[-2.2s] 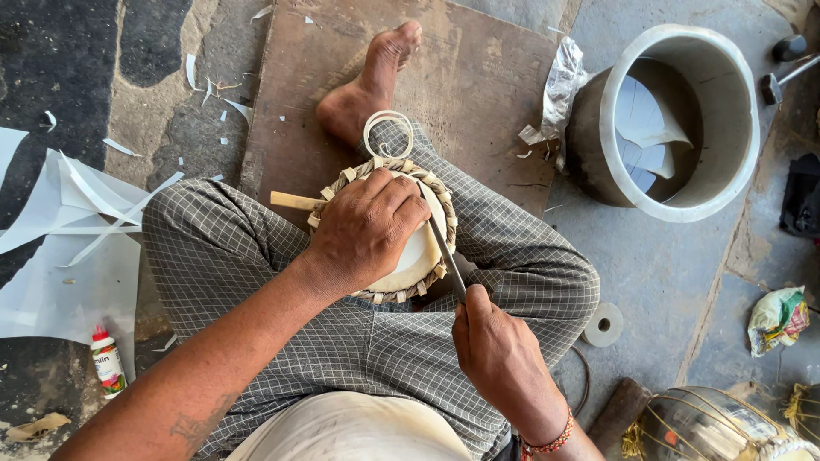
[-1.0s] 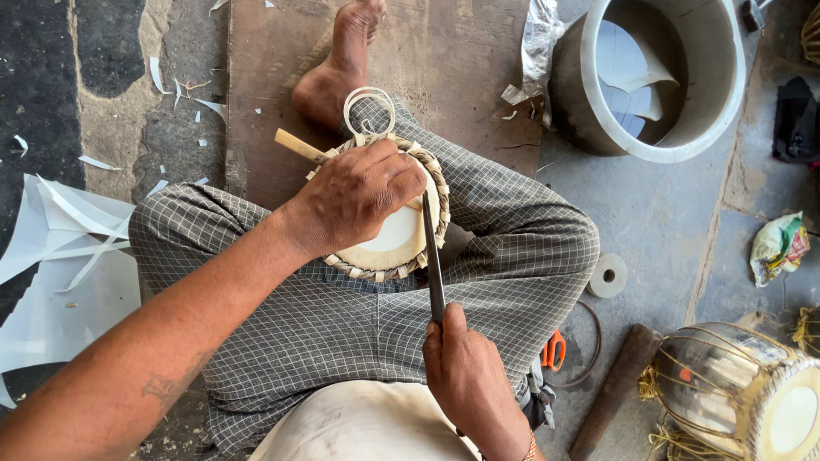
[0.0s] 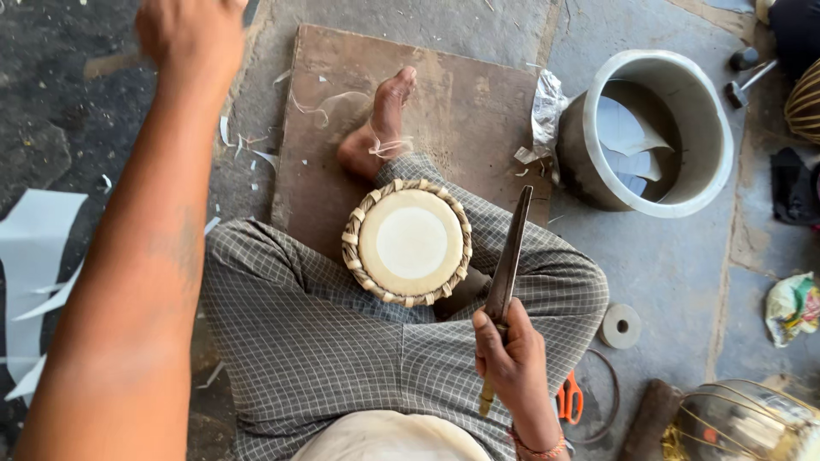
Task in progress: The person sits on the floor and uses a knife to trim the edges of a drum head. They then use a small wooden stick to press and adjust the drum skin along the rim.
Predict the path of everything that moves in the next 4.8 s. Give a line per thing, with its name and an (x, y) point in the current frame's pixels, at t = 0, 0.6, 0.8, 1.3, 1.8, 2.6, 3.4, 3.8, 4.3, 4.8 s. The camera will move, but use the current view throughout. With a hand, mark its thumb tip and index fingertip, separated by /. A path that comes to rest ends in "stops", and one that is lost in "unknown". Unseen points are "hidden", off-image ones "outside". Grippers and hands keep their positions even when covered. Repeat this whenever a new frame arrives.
small drum with braided rim: (407, 242) (406, 254) (409, 261) (404, 246) (407, 239) (403, 236) stops
long metal knife: (507, 266) (520, 233) (517, 230) (494, 217) (491, 209) (472, 254) (461, 246) (459, 246) (462, 259) (460, 267)
flat wooden stick: (118, 61) hidden hidden hidden (311, 238) (321, 244) (322, 242) (323, 241) (326, 232) (327, 223)
coiled strip of drum skin: (389, 147) (348, 107) stops
left hand: outside (346, 240)/(346, 226) (293, 247)/(327, 230) (314, 225)/(316, 217) (406, 232)/(405, 229) (417, 229)/(422, 204) (419, 232)/(424, 208) (419, 233)/(423, 208) (420, 232)/(424, 209) (422, 240)/(428, 209)
right hand: (477, 313)/(480, 322) (465, 279)/(480, 281) (465, 277)/(478, 275) (456, 265)/(469, 260) (455, 253)/(467, 245) (490, 301)/(499, 297) (484, 297)/(496, 295) (482, 302)/(495, 300) (477, 318)/(493, 318) (468, 325)/(484, 328)

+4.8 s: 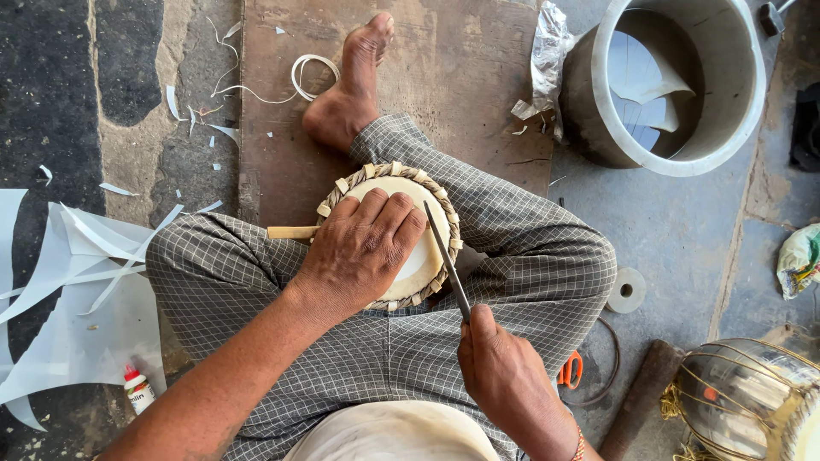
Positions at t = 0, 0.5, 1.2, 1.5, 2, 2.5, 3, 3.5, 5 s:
long metal knife: (451, 269) (447, 285) (473, 207) (481, 196) (476, 235) (465, 243) (458, 242) (457, 255) (472, 274)
flat wooden stick: (299, 232) (301, 219) (310, 225) (309, 254) (301, 261) (304, 265) (304, 255) (302, 245) (386, 218)
left hand: (407, 243)/(413, 211) (409, 243)/(418, 216) (412, 224)/(421, 202) (406, 223)/(423, 200) (407, 228)/(407, 195) (416, 225)/(404, 207) (407, 225)/(407, 212) (409, 224)/(410, 211) (387, 237)/(371, 214)
right hand: (459, 334)/(476, 337) (449, 348)/(464, 351) (438, 246)/(452, 246) (444, 236)/(454, 234) (492, 284)/(502, 281) (498, 293)/(505, 285) (492, 299)/(503, 292) (479, 317)/(494, 313) (457, 313)/(462, 321)

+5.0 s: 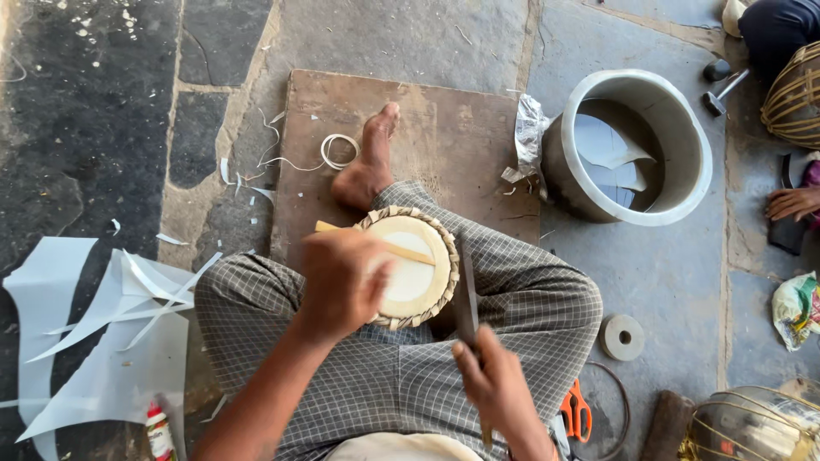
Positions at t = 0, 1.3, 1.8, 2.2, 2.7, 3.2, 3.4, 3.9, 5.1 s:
long metal knife: (466, 305) (458, 270) (457, 267) (454, 276) (453, 286) (452, 298) (451, 301) (447, 314) (457, 252)
flat wooden stick: (388, 248) (314, 287) (320, 289) (317, 282) (316, 271) (318, 259) (319, 254) (320, 246) (325, 299)
left hand: (389, 264)/(377, 245) (402, 266)/(391, 246) (410, 249)/(404, 239) (409, 251)/(406, 240) (411, 255)/(409, 239) (415, 260)/(414, 240) (416, 261)/(416, 241) (416, 265)/(418, 246) (403, 249)/(400, 236)
right hand: (455, 341)/(460, 350) (478, 308)/(492, 311) (488, 307)/(501, 304) (487, 324)/(502, 320) (480, 338)/(494, 335) (471, 351)/(488, 353) (468, 357)/(484, 359) (454, 367)/(471, 375) (491, 290)/(506, 289)

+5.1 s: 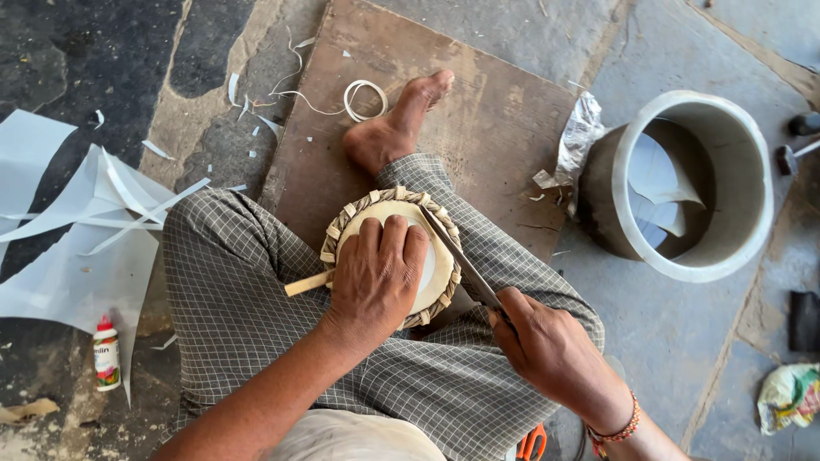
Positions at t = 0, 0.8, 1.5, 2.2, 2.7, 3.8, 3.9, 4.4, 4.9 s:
long metal knife: (466, 266) (464, 274) (459, 287) (448, 301) (437, 322) (461, 266) (461, 265) (455, 266) (456, 276)
flat wooden stick: (311, 282) (310, 282) (308, 258) (311, 232) (326, 210) (305, 245) (308, 244) (302, 250) (306, 235)
left hand: (409, 248)/(410, 234) (416, 249)/(416, 240) (420, 254)/(419, 238) (418, 258)/(423, 238) (425, 258)/(428, 244) (403, 237)/(399, 208) (403, 233)/(404, 210) (412, 230)/(411, 223) (416, 236)/(415, 222)
right hand: (491, 320)/(507, 322) (491, 323)/(508, 327) (474, 343)/(490, 349) (450, 361)/(465, 375) (423, 374)/(437, 382) (472, 316)/(490, 327) (474, 320)/(493, 328) (475, 316)/(495, 327) (470, 332)/(488, 340)

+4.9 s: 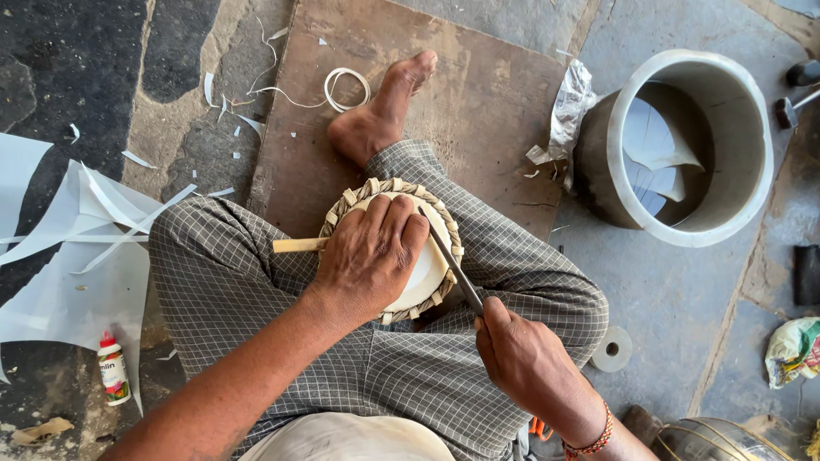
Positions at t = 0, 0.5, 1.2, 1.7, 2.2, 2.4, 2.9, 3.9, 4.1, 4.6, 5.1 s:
long metal knife: (457, 271) (453, 283) (440, 309) (555, 323) (470, 258) (493, 234) (495, 236) (461, 252) (459, 251) (459, 255) (460, 264)
flat wooden stick: (302, 245) (306, 227) (321, 200) (207, 204) (220, 232) (225, 242) (235, 263) (304, 280) (304, 280) (304, 274) (301, 264)
left hand: (414, 236)/(411, 222) (417, 241)/(419, 225) (423, 245)/(431, 225) (334, 121)/(323, 115) (384, 181)/(369, 176) (355, 203)/(333, 212) (352, 222)/(351, 199) (406, 239)/(406, 215) (408, 239)/(407, 212) (412, 242)/(411, 226) (414, 241)/(412, 227)
right hand: (475, 326)/(494, 333) (460, 341)/(479, 350) (428, 367)/(441, 374) (511, 359)/(502, 365) (414, 295)/(426, 294) (443, 267)/(455, 266) (451, 266)/(462, 268) (499, 302)/(512, 300) (498, 299)/(509, 296) (494, 308)/(507, 305) (488, 323)/(501, 316)

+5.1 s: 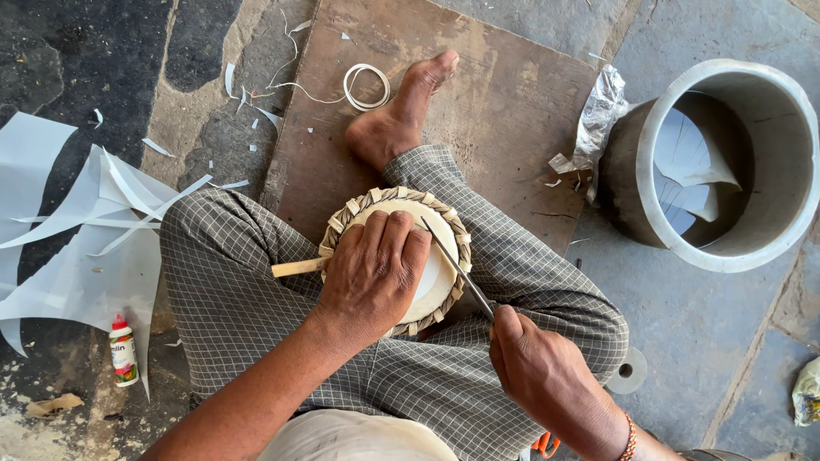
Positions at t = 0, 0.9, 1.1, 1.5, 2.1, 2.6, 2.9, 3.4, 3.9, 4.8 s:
long metal knife: (465, 277) (463, 323) (488, 299) (511, 282) (461, 258) (461, 259) (461, 261) (465, 268) (466, 278) (456, 290)
flat wooden stick: (302, 266) (276, 210) (208, 216) (281, 274) (299, 283) (302, 283) (303, 279) (302, 271) (302, 265) (300, 248)
left hand: (418, 252)/(416, 239) (396, 222)/(399, 217) (327, 148)/(337, 122) (391, 249)/(394, 231) (406, 251)/(406, 227) (410, 251)/(409, 228) (413, 253)/(411, 231) stops
right hand: (489, 341)/(503, 334) (461, 378)/(461, 384) (477, 356)/(477, 363) (487, 337)/(489, 337) (489, 317)/(501, 309) (492, 312)/(508, 312) (490, 319)/(506, 319) (487, 326)/(501, 326) (484, 339)/(499, 339) (460, 357)/(475, 362)

